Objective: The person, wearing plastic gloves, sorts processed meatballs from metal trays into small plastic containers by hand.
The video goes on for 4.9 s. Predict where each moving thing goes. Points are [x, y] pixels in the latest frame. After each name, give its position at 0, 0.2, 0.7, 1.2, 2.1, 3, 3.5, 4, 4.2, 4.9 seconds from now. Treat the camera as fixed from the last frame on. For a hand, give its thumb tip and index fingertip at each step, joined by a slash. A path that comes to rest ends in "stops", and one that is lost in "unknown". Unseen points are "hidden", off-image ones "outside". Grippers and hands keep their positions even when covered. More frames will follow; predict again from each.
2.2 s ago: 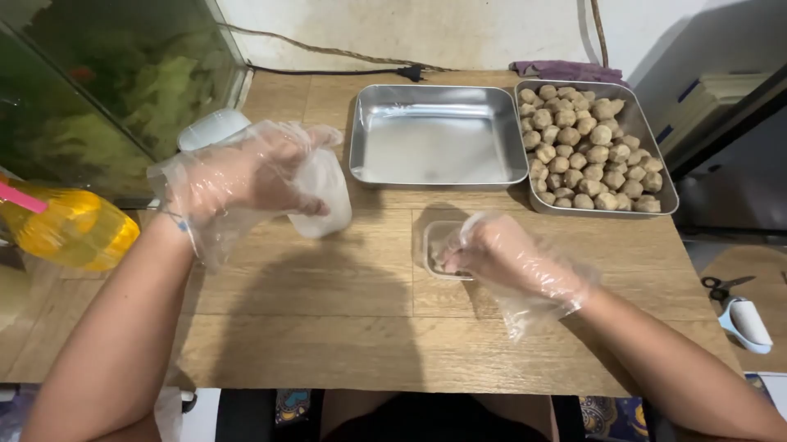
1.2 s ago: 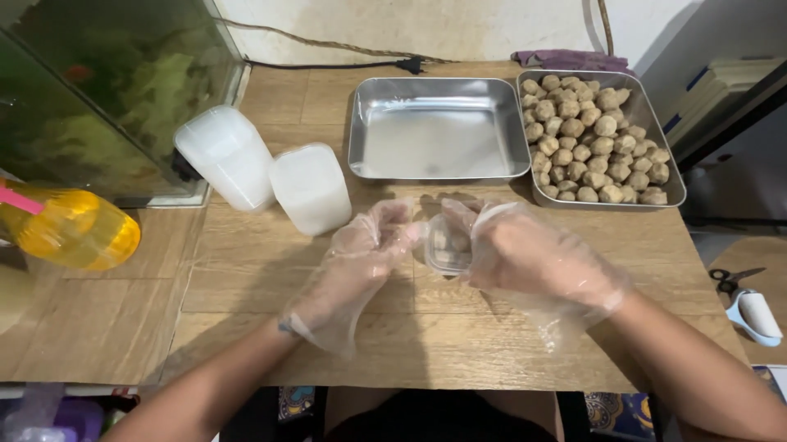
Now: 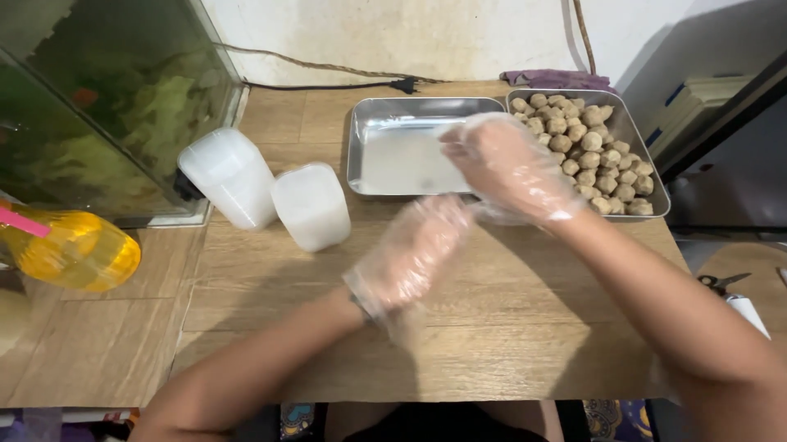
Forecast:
metal tray of meatballs: [587, 152] [587, 152] [595, 153] [562, 160] [429, 128] [443, 104] stops
shiny steel tray: [428, 146] [428, 146] [440, 125] [476, 26] [472, 27] [550, 156] [602, 125] [576, 142] stops
left hand: [468, 249]/[477, 228] [425, 188]/[424, 189] [406, 135]/[398, 145] [336, 74]/[300, 36] [320, 58]/[317, 50] [460, 128]/[458, 125] [455, 200]/[453, 181] [415, 178]/[424, 193] [426, 158]/[414, 187] [419, 175]/[422, 181]
right hand: [442, 160]/[444, 153] [495, 189]/[510, 182] [533, 218]/[550, 223] [549, 194]/[519, 204] [489, 172]/[493, 175] [709, 201]/[700, 168] [586, 183]/[607, 203] [585, 225]/[604, 226] [570, 161]/[568, 171] [511, 136]/[513, 136]

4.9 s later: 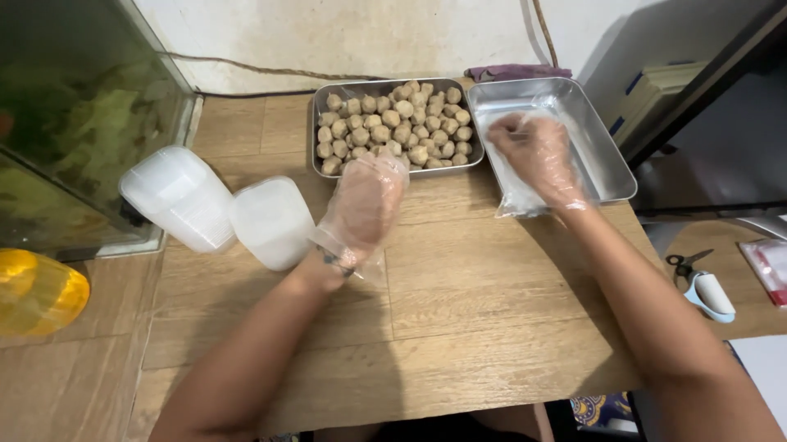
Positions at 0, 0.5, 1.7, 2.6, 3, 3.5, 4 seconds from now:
left hand: [389, 182]/[392, 188] [370, 175]/[382, 180] unknown
right hand: [479, 136]/[482, 135] [481, 182]/[499, 192] [490, 164]/[485, 170] [277, 399]/[265, 395] outside outside outside

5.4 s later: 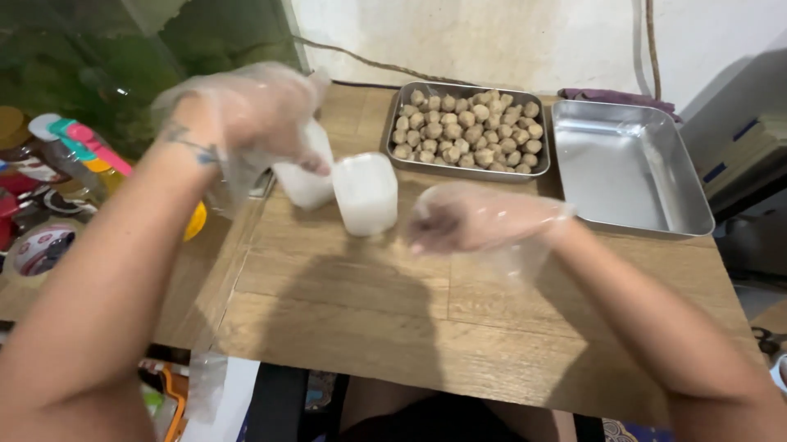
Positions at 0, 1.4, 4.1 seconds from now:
left hand: [330, 174]/[312, 110] [517, 328]/[552, 242] [617, 174]/[621, 65]
right hand: [416, 250]/[407, 246] [510, 148]/[516, 148] outside

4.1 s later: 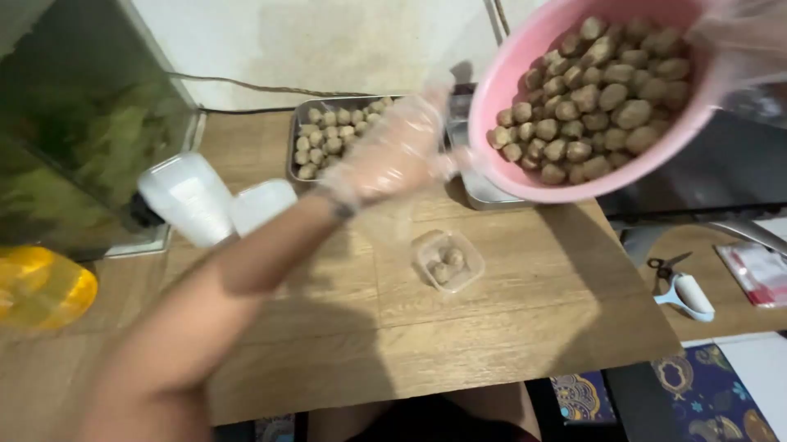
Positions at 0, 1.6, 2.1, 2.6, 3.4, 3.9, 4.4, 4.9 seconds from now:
small clear plastic container: [449, 263] [449, 263] [449, 263] [449, 263] [449, 263] [441, 271] [415, 243] [422, 251]
pink plastic basin: [596, 96] [549, 79] [617, 264] [670, 408] hidden hidden hidden hidden
left hand: [485, 167]/[466, 71] [536, 193]/[480, 116] [470, 153]/[460, 152] [329, 172]/[308, 189] [319, 247]/[305, 230] [455, 314]/[447, 244] [441, 287]/[429, 229] [430, 288]/[419, 244]
right hand: [694, 48]/[695, 69] [537, 57]/[546, 94] unknown

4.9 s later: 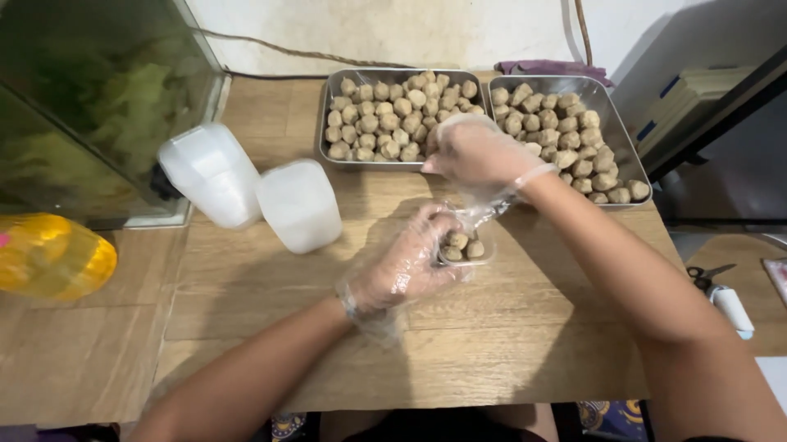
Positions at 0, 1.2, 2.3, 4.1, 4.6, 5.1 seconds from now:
clear plastic lid: hidden [304, 193] [313, 147] hidden hidden hidden
small clear plastic container: hidden hidden hidden hidden [214, 158] [384, 191]
left hand: [467, 284]/[458, 235] [313, 250]/[287, 191] [329, 213]/[341, 116] [314, 185]/[335, 158] [215, 193]/[233, 186] [368, 231]/[405, 212]
right hand: [425, 170]/[435, 162] [485, 215]/[479, 215] [500, 206]/[494, 194] [460, 154]/[464, 177] [540, 162]/[493, 184] [512, 196]/[506, 201]

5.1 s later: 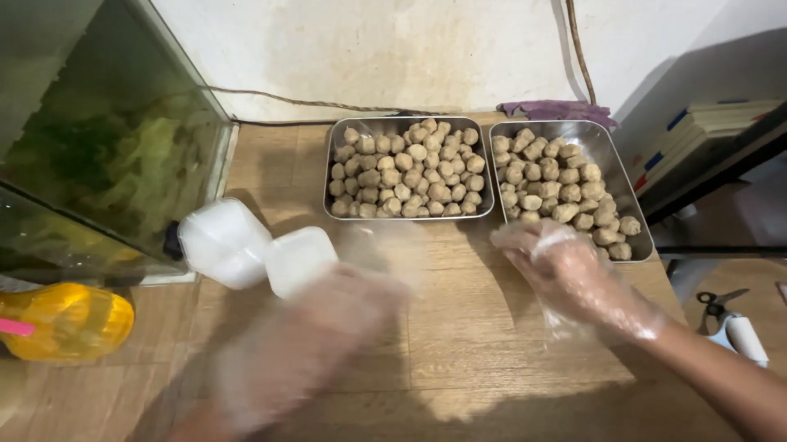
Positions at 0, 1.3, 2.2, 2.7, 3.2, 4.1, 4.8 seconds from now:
small clear plastic container: [381, 255] [467, 295] [454, 281] [468, 287] [468, 287] [468, 287] [481, 279]
clear plastic lid: hidden hidden hidden [309, 255] [311, 255] [442, 268] [482, 271]
left hand: [363, 313]/[399, 293] [471, 337]/[477, 316] [455, 292]/[485, 273] [319, 305]/[334, 226] [320, 293]/[339, 210] [462, 308]/[443, 221] [485, 295]/[477, 257]
right hand: [508, 257]/[502, 260] [464, 199]/[474, 221] [439, 203]/[455, 232] [459, 250]/[469, 261] [493, 199]/[462, 207] [497, 269]/[517, 275] [489, 289]/[469, 231]

